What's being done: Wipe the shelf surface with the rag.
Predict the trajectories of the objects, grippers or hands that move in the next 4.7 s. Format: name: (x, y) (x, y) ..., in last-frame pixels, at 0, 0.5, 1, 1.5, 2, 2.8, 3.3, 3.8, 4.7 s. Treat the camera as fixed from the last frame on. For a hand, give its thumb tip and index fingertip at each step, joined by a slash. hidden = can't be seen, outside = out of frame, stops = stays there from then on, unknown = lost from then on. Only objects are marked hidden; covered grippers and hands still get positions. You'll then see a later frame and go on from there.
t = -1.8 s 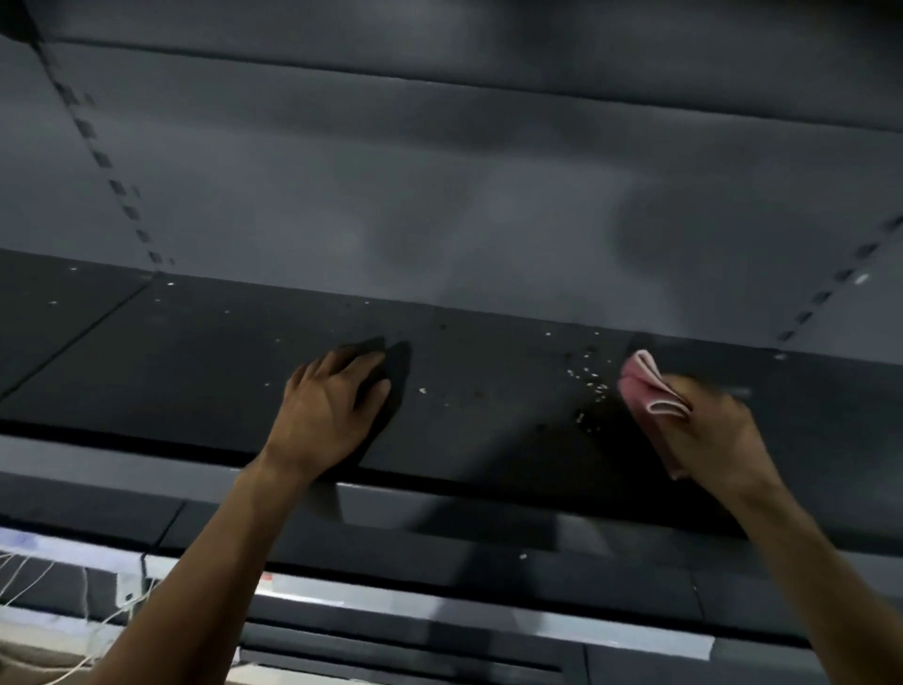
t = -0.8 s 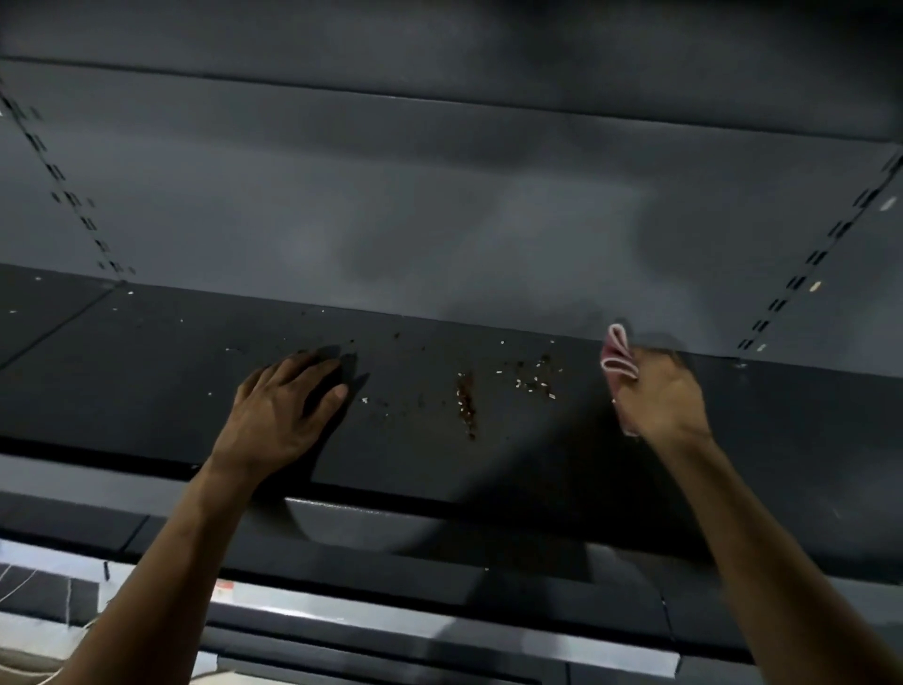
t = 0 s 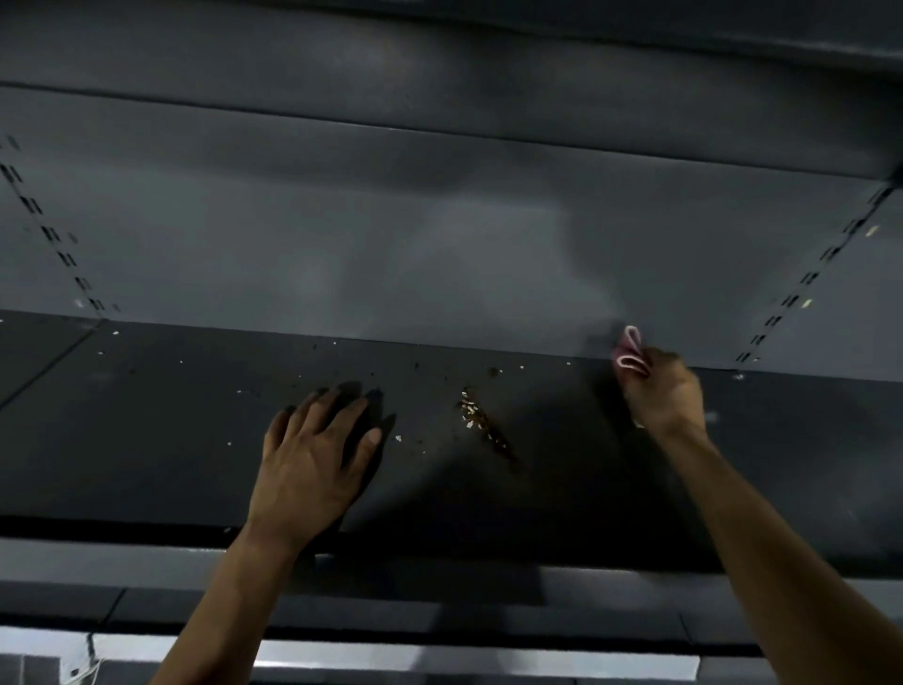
pink rag with white trim: (631, 362) (484, 353) (546, 354) (434, 349) (502, 396) (496, 430) (525, 382) (532, 350) (467, 348)
left hand: (372, 431)/(362, 402) (372, 432)/(362, 404) (356, 429)/(348, 400) (367, 431)/(362, 397) (376, 434)/(363, 399) (310, 455)/(319, 413) (308, 452)/(323, 404) (334, 441)/(335, 395) (336, 437)/(336, 396)
right hand: (617, 351)/(630, 371) (490, 371)/(486, 354) (542, 353)/(549, 364) (427, 361)/(428, 349) (522, 422)/(516, 400) (500, 447)/(509, 432) (516, 369)/(528, 407) (533, 371)/(544, 358) (473, 370)/(476, 353)

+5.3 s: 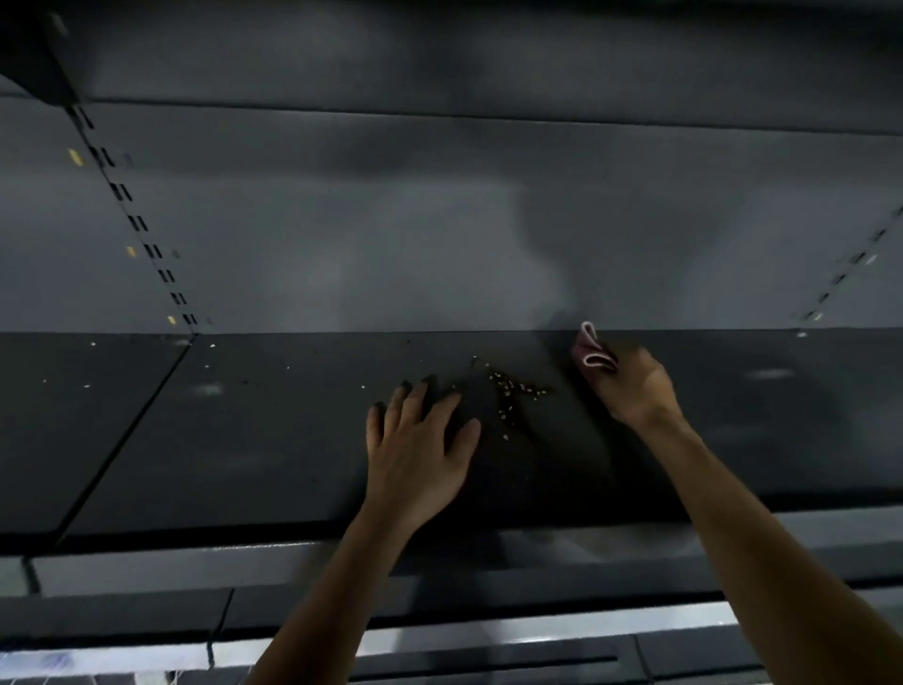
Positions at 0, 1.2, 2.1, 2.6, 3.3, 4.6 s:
pink rag with white trim: (593, 350) (481, 404) (439, 437) (545, 494) (481, 470) (313, 496)
left hand: (472, 419)/(458, 388) (434, 458)/(430, 411) (419, 456)/(423, 418) (364, 453)/(367, 411) (296, 454)/(294, 420) (267, 449)/(261, 429)
right hand: (580, 344)/(593, 366) (493, 422)/(489, 396) (452, 454)/(447, 435) (550, 505)/(536, 494) (491, 468)/(482, 470) (335, 493)/(297, 490)

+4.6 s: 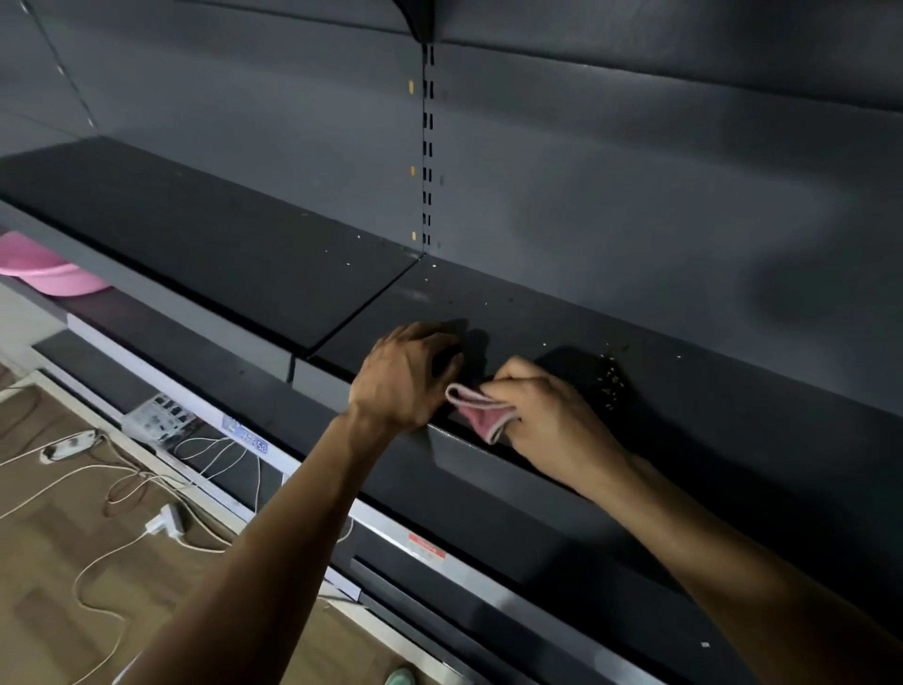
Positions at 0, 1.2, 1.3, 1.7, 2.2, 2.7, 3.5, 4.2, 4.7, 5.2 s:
pink rag with white trim: (481, 411) (690, 476) (679, 514) (550, 396) (462, 428) (442, 411) (348, 370) (339, 322) (323, 358) (410, 301)
left hand: (459, 357)/(456, 342) (465, 350)/(462, 335) (465, 350)/(459, 337) (454, 352)/(449, 337) (381, 337)/(383, 324) (334, 320)/(349, 297) (316, 316)/(333, 292) (307, 309)/(327, 297) (310, 311)/(331, 297) (309, 309)/(334, 292)
right hand: (498, 418)/(471, 400) (673, 470)/(664, 474) (657, 507)/(646, 507) (579, 400)/(536, 377) (486, 432)/(443, 406) (450, 420)/(428, 412) (368, 381)/(341, 364) (340, 337)/(346, 327) (339, 363)/(315, 343) (409, 319)/(406, 299)

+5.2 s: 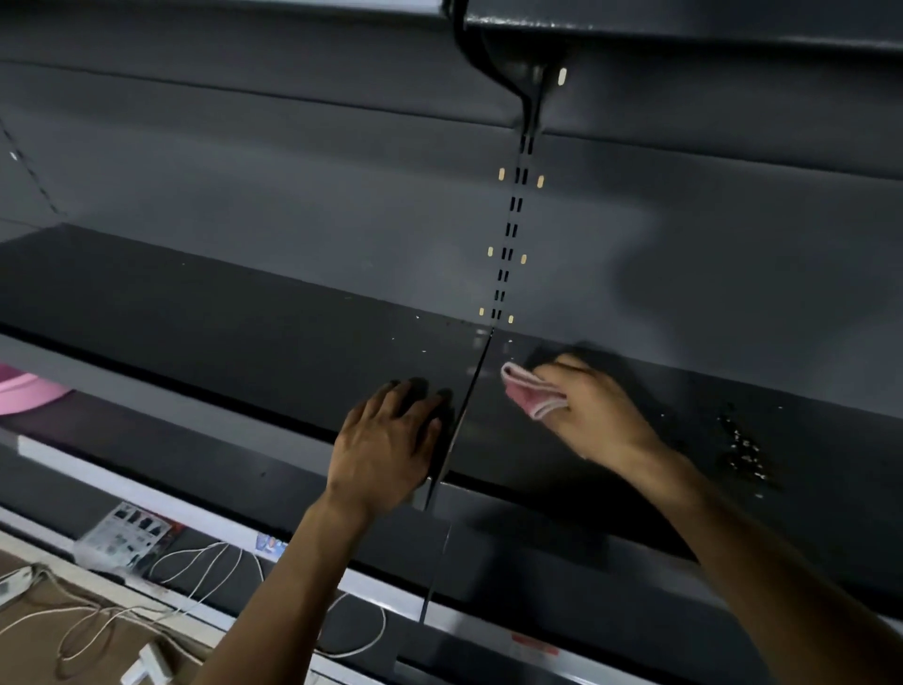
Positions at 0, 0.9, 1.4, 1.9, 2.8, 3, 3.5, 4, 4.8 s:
pink rag with white trim: (532, 391) (585, 470) (679, 393) (822, 472) (858, 431) (757, 383) (801, 387) (681, 366) (698, 433)
left hand: (436, 419)/(442, 390) (476, 407)/(470, 373) (485, 407)/(475, 375) (573, 416)/(558, 374) (577, 415)/(557, 372) (581, 412)/(559, 369) (581, 411)/(560, 369) (581, 407)/(561, 366) (543, 426)/(558, 375)
right hand: (535, 411)/(528, 390) (609, 477)/(576, 454) (669, 388)/(668, 388) (823, 503)/(835, 496) (867, 427)/(865, 431) (764, 394)/(764, 389) (797, 371)/(795, 381) (679, 368)/(677, 363) (715, 447)/(725, 429)

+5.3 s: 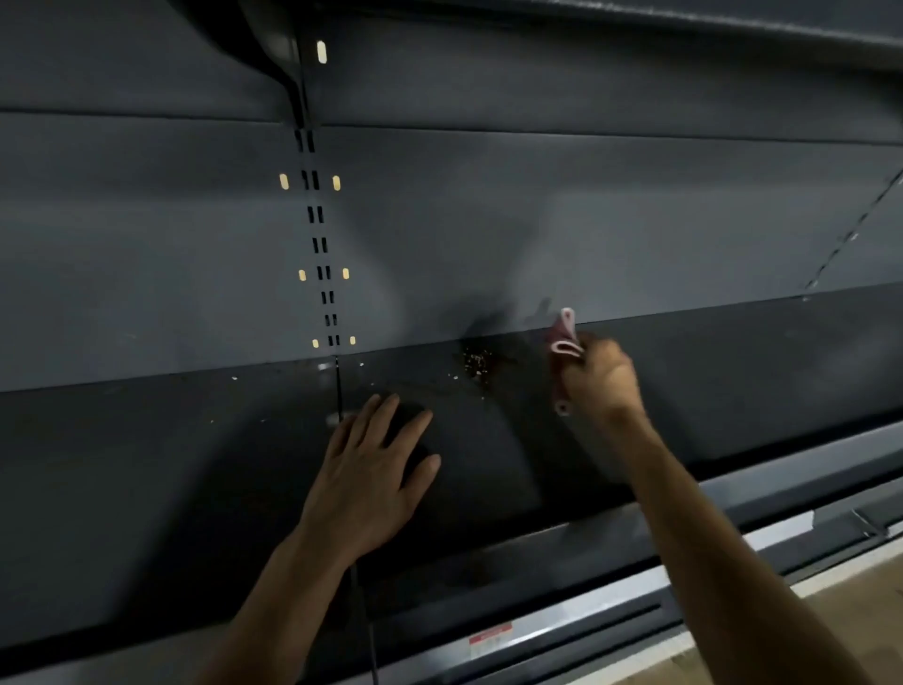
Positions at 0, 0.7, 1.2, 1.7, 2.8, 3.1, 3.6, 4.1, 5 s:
pink rag with white trim: (564, 356) (608, 361) (595, 364) (462, 348) (510, 334) (440, 368) (483, 407) (397, 358) (447, 344)
left hand: (435, 453)/(426, 401) (457, 451)/(448, 401) (471, 455)/(462, 407) (417, 457)/(408, 418) (375, 468)/(372, 416) (333, 474)/(347, 415) (295, 472)/(318, 420) (297, 467)/(311, 421) (302, 458)/(306, 412)
right hand: (562, 342)/(564, 369) (616, 373)/(622, 376) (588, 340)/(599, 382) (473, 360)/(474, 350) (511, 345)/(508, 323) (459, 380)/(445, 346) (484, 424)/(493, 410) (395, 365)/(404, 354) (462, 365)/(461, 340)

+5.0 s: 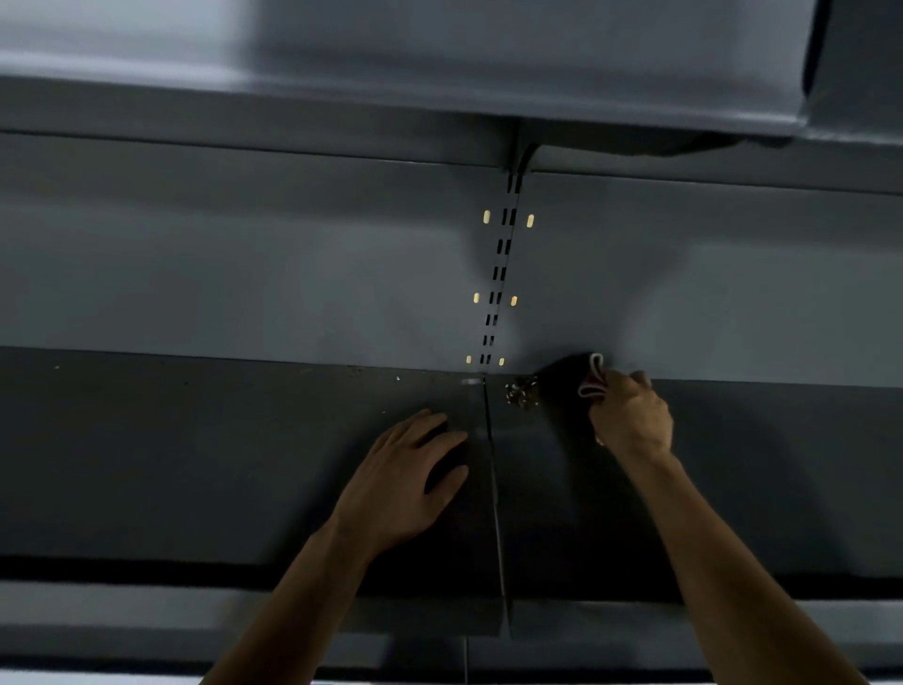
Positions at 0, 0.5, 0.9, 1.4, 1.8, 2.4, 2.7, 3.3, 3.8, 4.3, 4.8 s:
pink rag with white trim: (594, 381) (575, 375) (467, 370) (548, 384) (400, 374) (385, 434) (527, 451) (380, 472) (447, 578) (385, 474) (276, 521)
left hand: (462, 466)/(465, 424) (370, 454)/(375, 415) (364, 458)/(370, 416) (345, 467)/(353, 424) (335, 477)/(349, 435) (343, 481)/(355, 443) (345, 483)/(358, 445) (267, 496)/(282, 443) (265, 487)/(269, 439) (256, 486)/(252, 435) (242, 475)/(239, 442)
right hand: (610, 405)/(608, 380) (588, 397)/(588, 358) (471, 385)/(474, 370) (543, 375)/(548, 389) (401, 394)/(406, 380) (400, 457)/(397, 429) (506, 433)/(532, 462) (385, 501)/(378, 470) (468, 594)/(419, 578) (419, 474)/(366, 483) (282, 517)/(264, 522)

